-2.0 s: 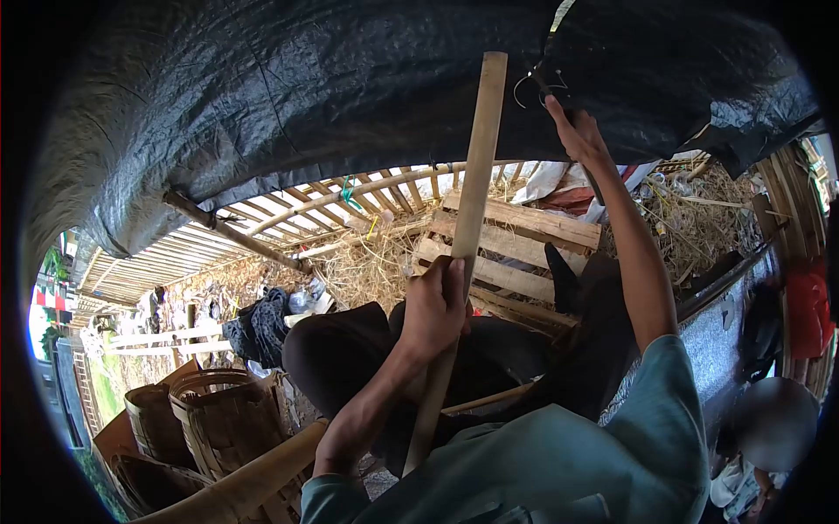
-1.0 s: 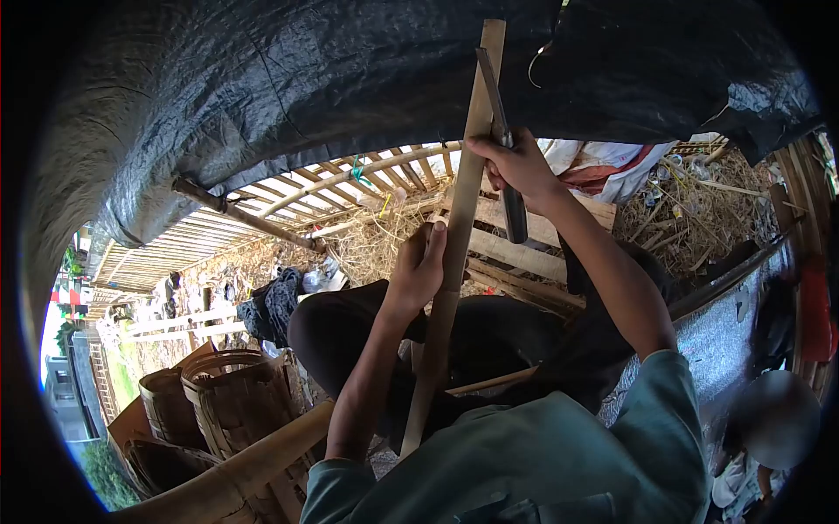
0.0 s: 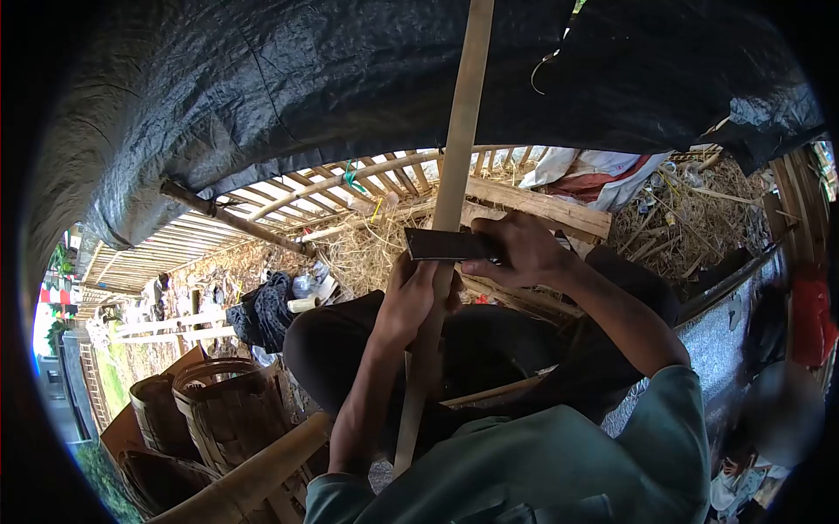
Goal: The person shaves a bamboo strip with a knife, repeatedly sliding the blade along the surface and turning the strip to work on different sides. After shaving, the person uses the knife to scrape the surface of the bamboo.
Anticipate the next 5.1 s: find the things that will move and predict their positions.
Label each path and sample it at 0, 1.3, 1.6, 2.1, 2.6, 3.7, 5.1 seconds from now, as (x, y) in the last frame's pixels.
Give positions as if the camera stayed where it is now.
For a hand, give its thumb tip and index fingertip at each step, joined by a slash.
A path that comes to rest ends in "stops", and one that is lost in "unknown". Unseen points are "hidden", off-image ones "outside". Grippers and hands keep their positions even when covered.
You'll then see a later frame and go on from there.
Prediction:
long bamboo strip: (448, 216) (448, 229) (439, 231) (440, 223) (472, 232) (428, 248) (459, 236)
broad-bladed knife with metal handle: (485, 248) (500, 142) (554, 125) (469, 251) (539, 117) (470, 221) (563, 107)
left hand: (434, 245)/(454, 260) (436, 252)/(451, 287) (421, 249)/(440, 286) (433, 244)/(450, 257) (462, 252)/(473, 276) (429, 243)/(430, 242) (442, 257)/(457, 294)
right hand: (462, 274)/(484, 242) (478, 143)/(504, 172) (535, 124)/(552, 140) (449, 276)/(470, 242) (518, 116)/(537, 144) (446, 249)/(470, 211) (548, 101)/(567, 136)

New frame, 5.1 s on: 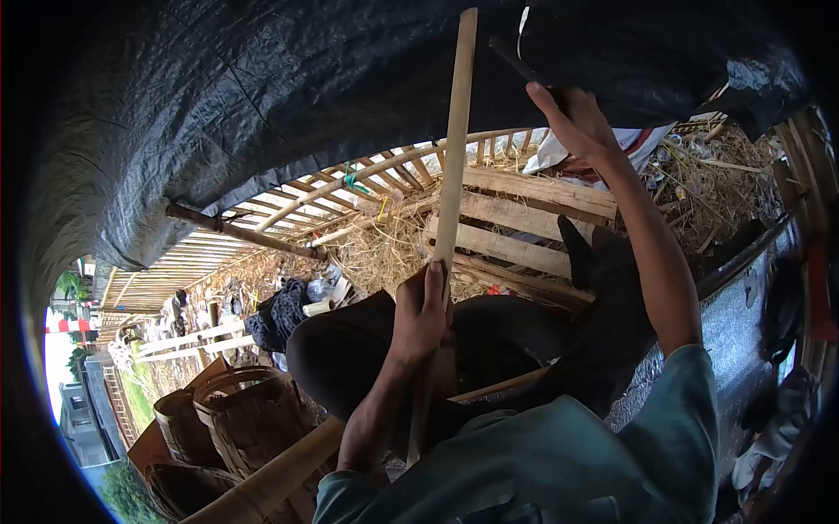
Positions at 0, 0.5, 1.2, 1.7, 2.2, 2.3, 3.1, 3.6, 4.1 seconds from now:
long bamboo strip: (447, 236) (432, 235) (441, 235) (445, 249) (434, 227) (435, 237) (405, 241) (423, 235) (439, 233)
broad-bladed knife with metal handle: (547, 88) (461, 285) (503, 176) (511, 142) (478, 245) (469, 271) (510, 134) (458, 271) (547, 79)
left hand: (430, 259)/(450, 295) (418, 258)/(432, 288) (420, 253)/(443, 291) (433, 264)/(451, 302) (418, 254)/(443, 283) (422, 261)/(445, 278) (389, 249)/(414, 276) (415, 260)/(438, 290) (424, 258)/(446, 288)
right hand: (528, 84)/(555, 118) (446, 320)/(472, 274) (476, 194)/(498, 180) (489, 148)/(527, 166) (458, 274)/(479, 233) (447, 293)/(477, 256) (486, 137)/(515, 156) (439, 299)/(465, 257) (527, 75)/(553, 106)

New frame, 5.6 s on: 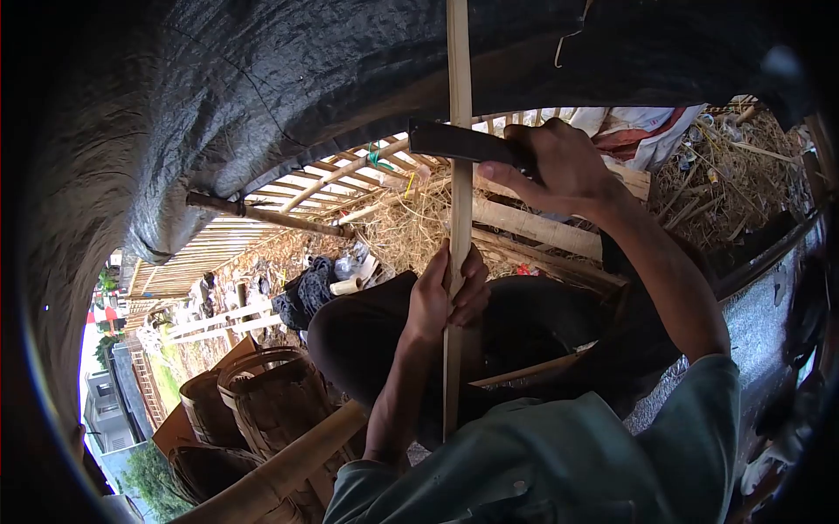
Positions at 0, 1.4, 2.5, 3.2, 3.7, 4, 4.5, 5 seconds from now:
long bamboo strip: (461, 223) (468, 228) (462, 224) (461, 232) (466, 240) (473, 227) (469, 235) (474, 251)
broad-bladed knife with metal handle: (509, 153) (501, 182) (498, 238) (505, 197) (502, 171) (510, 131) (486, 255) (538, 99)
left hand: (438, 235)/(468, 274) (457, 248)/(485, 258) (462, 265)/(463, 249) (469, 258)/(462, 252) (475, 272)/(467, 264) (479, 258)/(469, 255) (480, 276)/(477, 264) (476, 262)/(473, 266)
right hand: (482, 172)/(514, 155) (469, 207)/(505, 181) (476, 277)/(507, 229) (481, 229)/(506, 189) (474, 191)/(505, 172) (488, 147)/(514, 128) (459, 286)/(478, 251) (511, 108)/(540, 98)

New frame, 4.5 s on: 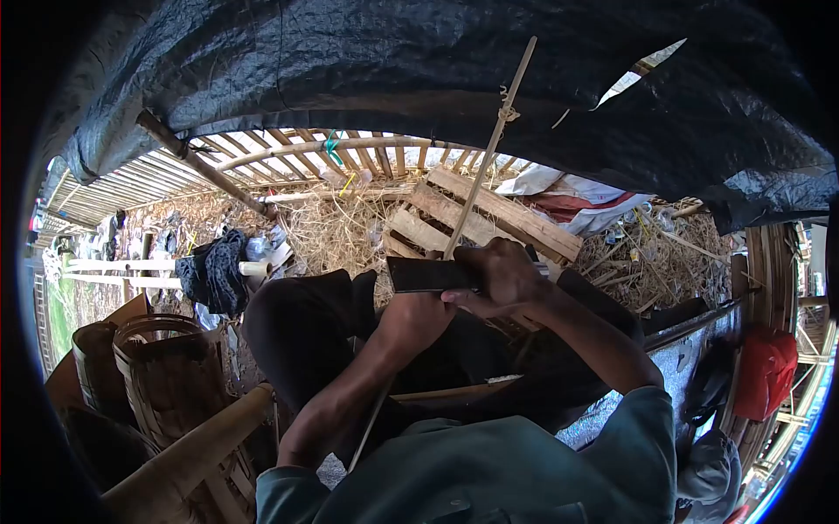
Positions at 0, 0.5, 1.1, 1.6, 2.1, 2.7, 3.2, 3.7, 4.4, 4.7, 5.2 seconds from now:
long bamboo strip: (450, 252) (454, 268) (453, 255) (428, 260) (448, 250) (447, 252) (446, 261) (446, 240) (450, 286) (433, 300) (428, 300)
broad-bladed knife with metal handle: (469, 275) (552, 153) (471, 276) (476, 226) (467, 268) (471, 271) (518, 188) (467, 260) (498, 216) (477, 264) (474, 288)
left hand: (450, 294)/(451, 281) (455, 280)/(447, 282) (452, 292)/(454, 276) (440, 258)/(428, 254) (447, 277)/(451, 272) (456, 274)/(449, 265) (450, 270)/(441, 274) (449, 278)/(445, 267) (435, 276)/(430, 290) (430, 251)/(445, 295) (440, 274)/(445, 294)
right hand: (440, 299)/(457, 270) (532, 153)/(549, 152) (442, 300)/(459, 268) (447, 247)/(473, 213) (444, 278)/(460, 249) (444, 291)/(462, 257) (498, 194)/(513, 189) (444, 279)/(462, 252) (465, 216)/(476, 227) (454, 275)/(452, 268) (451, 307)/(477, 267)

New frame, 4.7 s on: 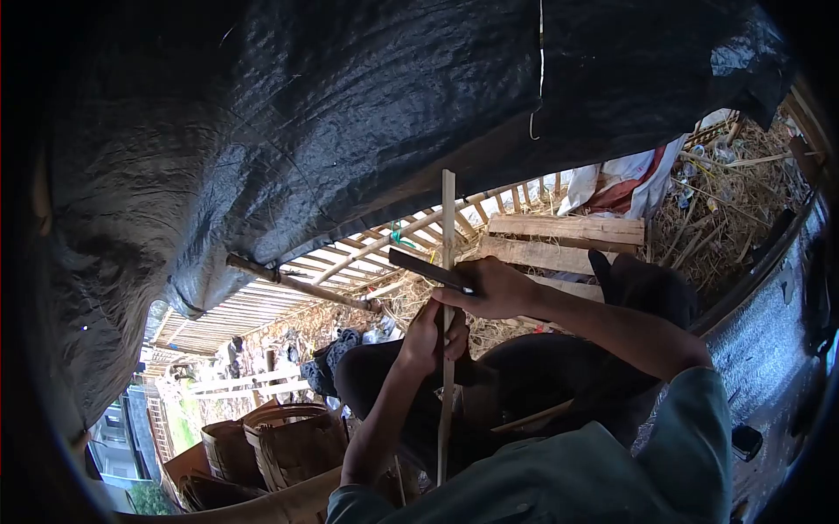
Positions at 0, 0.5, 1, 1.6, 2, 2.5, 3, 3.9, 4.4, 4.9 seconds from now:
long bamboo strip: (448, 322) (455, 325) (445, 313) (445, 308) (463, 296) (449, 298) (447, 312) (467, 325) (432, 323) (357, 313)
broad-bladed knife with metal handle: (465, 284) (485, 304) (513, 158) (471, 310) (478, 228) (474, 303) (487, 192) (523, 149) (486, 200) (471, 200)
left hand: (434, 288)/(457, 316) (458, 303)/(467, 316) (434, 295)/(451, 314) (433, 294)/(448, 311) (449, 289)/(468, 310) (450, 306)/(459, 317) (436, 296)/(453, 315) (452, 308)/(467, 328) (424, 292)/(448, 316) (351, 217)/(372, 239)
right hand: (436, 296)/(457, 294) (461, 323)/(490, 287) (495, 160)/(527, 183) (450, 334)/(480, 307) (454, 240)/(484, 237) (458, 325)/(482, 296) (461, 199)/(503, 211) (500, 147)/(538, 166) (465, 213)/(492, 191) (448, 221)/(478, 195)

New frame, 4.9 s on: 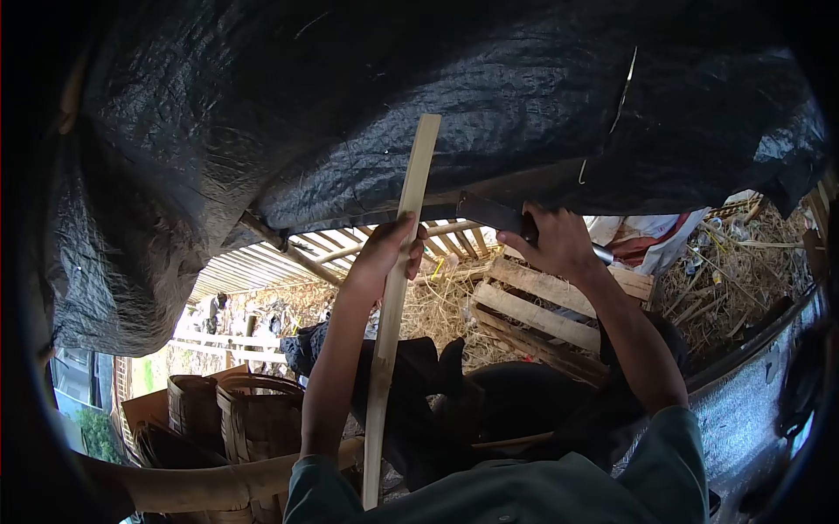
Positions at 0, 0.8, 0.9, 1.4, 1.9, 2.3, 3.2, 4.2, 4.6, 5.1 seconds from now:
long bamboo strip: (391, 308) (451, 304) (455, 306) (471, 308) (455, 311) (442, 317) (441, 319) (478, 319) (494, 321) (499, 319)
broad-bladed knife with metal handle: (527, 225) (528, 236) (528, 231) (518, 244) (522, 250) (534, 254) (549, 245) (570, 214) (583, 197) (576, 213)
left hand: (410, 210)/(423, 238) (461, 247)/(475, 221) (458, 254)/(481, 226) (502, 237)/(501, 231) (484, 226)/(487, 227) (473, 228)/(471, 230) (434, 219)/(453, 219) (497, 260)/(503, 260) (514, 280)/(518, 270) (511, 301)/(508, 251)
right hand: (502, 240)/(532, 222) (526, 246)/(532, 223) (528, 236)/(532, 212) (520, 238)/(516, 214) (528, 244)/(523, 218) (542, 248)/(534, 218) (539, 222)/(536, 244) (560, 179)/(556, 197) (572, 164)/(571, 184) (561, 189)/(564, 204)

